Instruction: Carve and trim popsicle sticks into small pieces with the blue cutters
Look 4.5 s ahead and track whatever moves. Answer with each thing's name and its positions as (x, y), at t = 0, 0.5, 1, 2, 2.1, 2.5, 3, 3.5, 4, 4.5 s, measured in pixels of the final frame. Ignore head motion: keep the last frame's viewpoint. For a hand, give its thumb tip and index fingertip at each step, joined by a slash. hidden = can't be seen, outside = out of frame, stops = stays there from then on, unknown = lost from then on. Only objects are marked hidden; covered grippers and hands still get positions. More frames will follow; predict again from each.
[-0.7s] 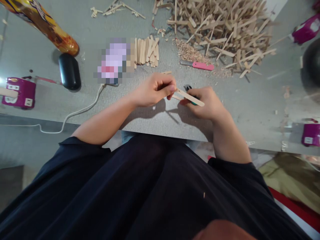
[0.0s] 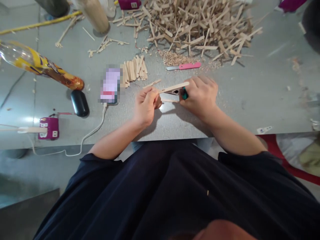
wooden popsicle stick with a slot: (173, 87) (151, 72) (157, 77) (167, 85) (162, 79) (162, 77) (163, 81) (165, 81) (168, 83) (169, 84)
teal-handled needle-nose pliers: (183, 93) (187, 83) (177, 92) (197, 79) (209, 73) (179, 92) (178, 93) (180, 92) (179, 96) (179, 98)
left hand: (160, 79)/(152, 103) (153, 73)/(142, 94) (163, 92)/(152, 102) (159, 94)/(149, 102) (158, 94)/(148, 102) (161, 95)/(151, 101) (158, 93)/(151, 101) (158, 93)/(151, 100) (160, 96)/(150, 102) (157, 90)/(154, 99)
right hand: (178, 92)/(179, 93) (182, 83)/(183, 81) (174, 92)/(173, 91) (191, 76)/(188, 78) (197, 72)/(193, 71) (177, 89)/(174, 87) (174, 89)/(173, 89) (176, 91)/(174, 91) (171, 98)/(172, 96) (172, 98)/(173, 99)

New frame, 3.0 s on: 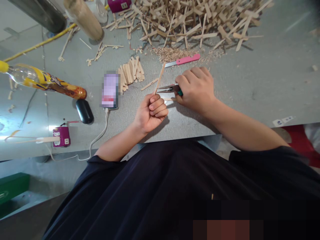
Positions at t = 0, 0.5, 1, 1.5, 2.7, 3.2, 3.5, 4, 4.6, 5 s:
wooden popsicle stick with a slot: (159, 80) (161, 80) (165, 82) (166, 82) (153, 68) (148, 67) (151, 71) (151, 71) (147, 75) (149, 82)
teal-handled needle-nose pliers: (178, 90) (180, 89) (179, 94) (180, 95) (179, 91) (176, 84) stops
left hand: (156, 94)/(149, 102) (156, 93)/(148, 101) (159, 96)/(148, 104) (154, 90)/(151, 101) (142, 71)/(147, 92) (144, 83)/(149, 87) (152, 87)/(153, 92) (156, 81)/(152, 96) (156, 81)/(152, 94) (150, 77)/(149, 93)
right hand: (173, 87)/(172, 87) (175, 89)/(173, 89) (171, 96)/(172, 94) (172, 97)/(173, 97) (171, 100)/(175, 90) (170, 94)/(171, 81) (172, 93)/(173, 81) (172, 95)/(172, 80) (174, 94)/(173, 77) (173, 93)/(173, 75)

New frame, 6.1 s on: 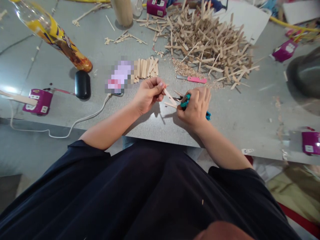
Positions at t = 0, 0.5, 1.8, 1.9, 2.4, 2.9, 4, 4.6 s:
wooden popsicle stick with a slot: (170, 97) (167, 97) (167, 99) (169, 99) (172, 86) (169, 85) (169, 84) (172, 82)
teal-handled needle-nose pliers: (185, 101) (180, 102) (182, 106) (183, 106) (191, 96) (205, 93) (214, 94) (214, 94)
thin wooden popsicle stick: hidden hidden hidden hidden (174, 105) (174, 105) (172, 101) (180, 88)
left hand: (173, 79)/(162, 89) (171, 75)/(158, 87) (172, 85)/(163, 93) (172, 88)/(164, 94) (167, 72)/(156, 87) (161, 85)/(163, 86) (165, 85)/(165, 87) (168, 85)/(165, 88)
right hand: (180, 106)/(182, 96) (178, 109)/(178, 100) (176, 113)/(184, 114) (177, 111)/(186, 113) (184, 100)/(187, 100) (193, 98)/(200, 93) (176, 103)/(175, 105) (178, 91)/(177, 97)

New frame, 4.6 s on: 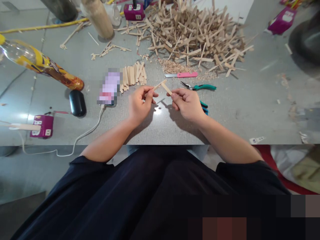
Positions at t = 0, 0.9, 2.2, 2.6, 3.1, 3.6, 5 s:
wooden popsicle stick with a slot: (158, 85) (152, 87) hidden (157, 88) (157, 87) (159, 94) (157, 111)
thin wooden popsicle stick: (167, 89) (161, 96) (165, 88) (168, 90) (166, 92) (166, 95) (163, 108)
left hand: (155, 88)/(154, 91) (149, 92)/(148, 95) (154, 85)/(155, 96) (158, 89)/(159, 98) (158, 90)/(160, 97) (164, 97)/(166, 103) (165, 104)/(163, 95)
right hand: (167, 92)/(167, 98) (162, 100)/(164, 105) (168, 84)/(168, 87) (173, 87)/(172, 90) (170, 90)/(169, 92) (164, 97)/(166, 99) (167, 110)/(167, 111)

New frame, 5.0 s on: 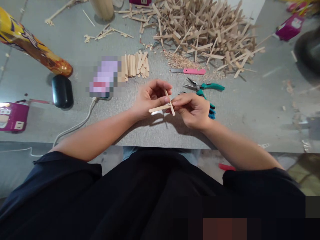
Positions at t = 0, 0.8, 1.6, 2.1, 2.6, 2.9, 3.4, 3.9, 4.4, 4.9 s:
wooden popsicle stick with a slot: (161, 108) (162, 94) (165, 93) (164, 75) (162, 72) (165, 73) (176, 87) (175, 88) (176, 87) (178, 87)
thin wooden popsicle stick: (170, 104) (175, 84) (177, 84) (173, 87) (173, 86) (173, 87) (164, 95) stops
left hand: (173, 99)/(168, 89) (179, 100)/(170, 100) (178, 101)/(170, 99) (170, 92)/(162, 94) (166, 88)/(159, 88) (163, 87)/(158, 88) (176, 100)/(171, 103) (179, 105)/(171, 107) (181, 102)/(171, 105) (175, 98)/(168, 105)
right hand: (174, 107)/(174, 108) (172, 98)/(173, 99) (171, 97)/(173, 98) (178, 90)/(181, 90) (177, 90)/(178, 92) (177, 90)/(179, 93) (171, 98)/(174, 100) (172, 97)/(173, 101) (169, 97)/(174, 99) (168, 97)/(171, 100)

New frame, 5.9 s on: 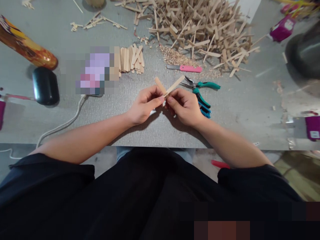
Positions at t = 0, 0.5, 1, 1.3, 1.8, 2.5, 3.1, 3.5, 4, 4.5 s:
wooden popsicle stick with a slot: (174, 87) (167, 79) (168, 80) (165, 77) (168, 82) (169, 80) stops
blue and black cutter: (204, 110) (204, 110) (189, 110) (184, 91) (174, 101) (172, 103) stops
thin wooden popsicle stick: (161, 87) (157, 88) (159, 85) (153, 81) (157, 85) (158, 86) (161, 90) (161, 90) (160, 86) (158, 83)
left hand: (172, 96)/(164, 102) (166, 90)/(154, 98) (167, 93)/(159, 96) (163, 86)/(156, 92) (164, 87)/(157, 96) stops
right hand: (165, 97)/(169, 103) (185, 80)/(185, 83) (178, 100)/(185, 99) (171, 89)/(179, 87) (173, 104)/(166, 103) (169, 108)/(163, 105) stops

